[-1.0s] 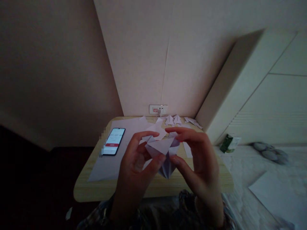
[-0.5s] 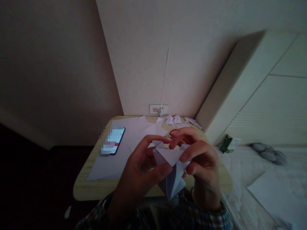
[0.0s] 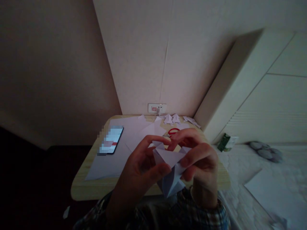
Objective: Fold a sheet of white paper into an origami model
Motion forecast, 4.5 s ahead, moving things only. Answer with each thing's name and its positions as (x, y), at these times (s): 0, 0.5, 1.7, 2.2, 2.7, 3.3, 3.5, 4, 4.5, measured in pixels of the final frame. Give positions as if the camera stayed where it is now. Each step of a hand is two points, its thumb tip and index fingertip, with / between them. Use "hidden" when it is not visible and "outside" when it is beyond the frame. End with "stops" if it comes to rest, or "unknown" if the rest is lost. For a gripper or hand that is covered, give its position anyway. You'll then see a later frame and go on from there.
white folded origami paper: (170, 166) (166, 157) (170, 160) (167, 156) (167, 158) (171, 160) (169, 159) (163, 156) (161, 145)
left hand: (179, 164)/(169, 145) (169, 155)/(160, 143) (179, 159)/(167, 148) (175, 157)/(167, 149) (176, 156)/(165, 148) (182, 171)/(166, 132) (180, 164)/(165, 133) (166, 151)/(162, 132) (160, 142)/(158, 132)
right hand: (184, 181)/(181, 170) (179, 157)/(183, 152) (185, 163)/(184, 161) (176, 154)/(180, 158) (176, 155)/(176, 144) (181, 155)/(171, 152) (178, 153)/(169, 151) (167, 152)/(165, 154) (161, 147)/(165, 127)

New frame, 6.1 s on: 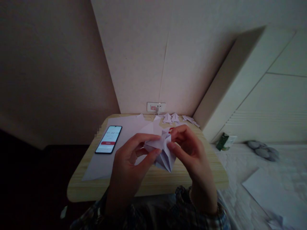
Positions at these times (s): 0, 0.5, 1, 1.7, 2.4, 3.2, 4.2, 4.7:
white folded origami paper: (162, 149) (159, 145) (157, 143) (156, 142) (154, 141) (149, 142) (159, 153) (167, 181)
left hand: (160, 146)/(160, 140) (156, 141)/(152, 137) (157, 143)/(153, 139) (156, 144)/(155, 141) (153, 142)/(152, 131) (147, 139)/(148, 129) (157, 149)/(157, 139) (162, 164)/(162, 154)
right hand: (165, 142)/(171, 140) (162, 149)/(160, 142) (165, 147)/(159, 143) (164, 145)/(155, 144) (164, 143)/(154, 141) (161, 143)/(150, 140) (168, 146)/(166, 147) (182, 179)/(168, 162)

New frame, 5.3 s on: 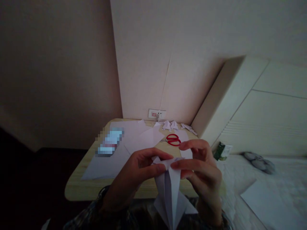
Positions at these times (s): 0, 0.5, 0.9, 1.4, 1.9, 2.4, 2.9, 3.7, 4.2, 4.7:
white folded origami paper: (170, 188) (168, 194) (166, 194) (161, 167) (160, 159) (160, 143) (159, 144) (158, 143) (161, 144) (166, 150)
left hand: (174, 165)/(173, 159) (173, 171)/(172, 165) (171, 170)/(170, 162) (168, 165)/(157, 138) (158, 166)/(161, 137) (152, 152)/(150, 136) (156, 155)/(161, 159) (155, 151)/(153, 144) (161, 158)/(155, 146) (159, 160)/(157, 152)
right hand: (180, 172)/(172, 168) (179, 179)/(170, 174) (177, 175)/(169, 172) (174, 161)/(166, 160) (164, 157)/(168, 162) (168, 148)/(172, 151) (168, 152)/(170, 154) (164, 152)/(166, 153) (163, 159)/(168, 146) (170, 160)/(172, 159)

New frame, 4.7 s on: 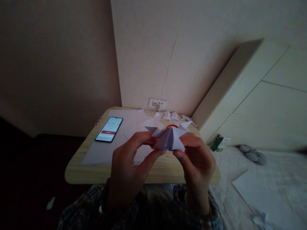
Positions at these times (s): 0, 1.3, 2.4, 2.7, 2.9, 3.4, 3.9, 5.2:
white folded origami paper: (169, 139) (175, 131) (175, 134) (177, 136) (178, 136) (174, 137) (171, 135) (167, 134)
left hand: (160, 149)/(159, 140) (158, 142)/(161, 141) (164, 146)/(167, 144) (169, 151)/(173, 148) (169, 150)/(173, 148) (166, 145)/(161, 143) (168, 147)/(162, 146) (163, 139)/(161, 143)
right hand: (173, 149)/(175, 148) (179, 141)/(180, 140) (173, 137)/(175, 141) (177, 137)/(179, 144) (174, 141)/(177, 148) (179, 142)/(191, 131) (172, 145)/(176, 147) (164, 146)/(171, 155)

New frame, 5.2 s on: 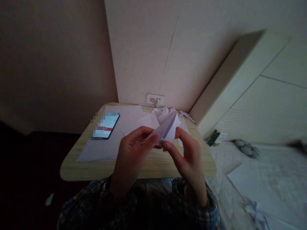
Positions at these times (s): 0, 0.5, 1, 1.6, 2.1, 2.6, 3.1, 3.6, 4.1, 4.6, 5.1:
white folded origami paper: (166, 129) (158, 138) (159, 139) (161, 144) (157, 143) (151, 145) (152, 156) (151, 155) (149, 155) (148, 154) (150, 157)
left hand: (161, 133)/(159, 138) (161, 142)/(159, 146) (152, 149)/(148, 134) (142, 153)/(148, 153) (143, 154)/(145, 147) (140, 147)/(141, 139) (140, 146)/(144, 140) (147, 156)/(151, 143) (145, 156)/(149, 144) (144, 155)/(151, 143) (148, 156)/(153, 145)
right hand: (162, 141)/(169, 150) (158, 145)/(165, 151) (161, 145)/(165, 153) (163, 149)/(166, 159) (158, 147)/(161, 157) (150, 151)/(150, 164) (163, 155)/(162, 147) (157, 161)/(153, 155) (156, 162)/(149, 155) (156, 161)/(148, 153) (157, 163)/(153, 152)

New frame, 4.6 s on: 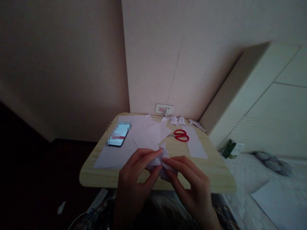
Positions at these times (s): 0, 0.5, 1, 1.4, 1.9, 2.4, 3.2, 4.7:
white folded origami paper: (161, 162) (163, 165) (163, 168) (164, 167) (164, 165) (165, 167) (170, 172) (172, 180)
left hand: (156, 163)/(164, 152) (160, 164)/(165, 153) (162, 167)/(167, 155) (163, 168)/(170, 156) (160, 164)/(165, 152) (161, 167)/(168, 155) (165, 169)/(169, 157) (169, 177)/(178, 165)
right hand: (168, 170)/(160, 161) (170, 172)/(165, 161) (172, 174)/(163, 165) (173, 174)/(165, 165) (170, 166)/(168, 158) (171, 168)/(169, 156) (182, 168)/(175, 160) (183, 174)/(178, 175)

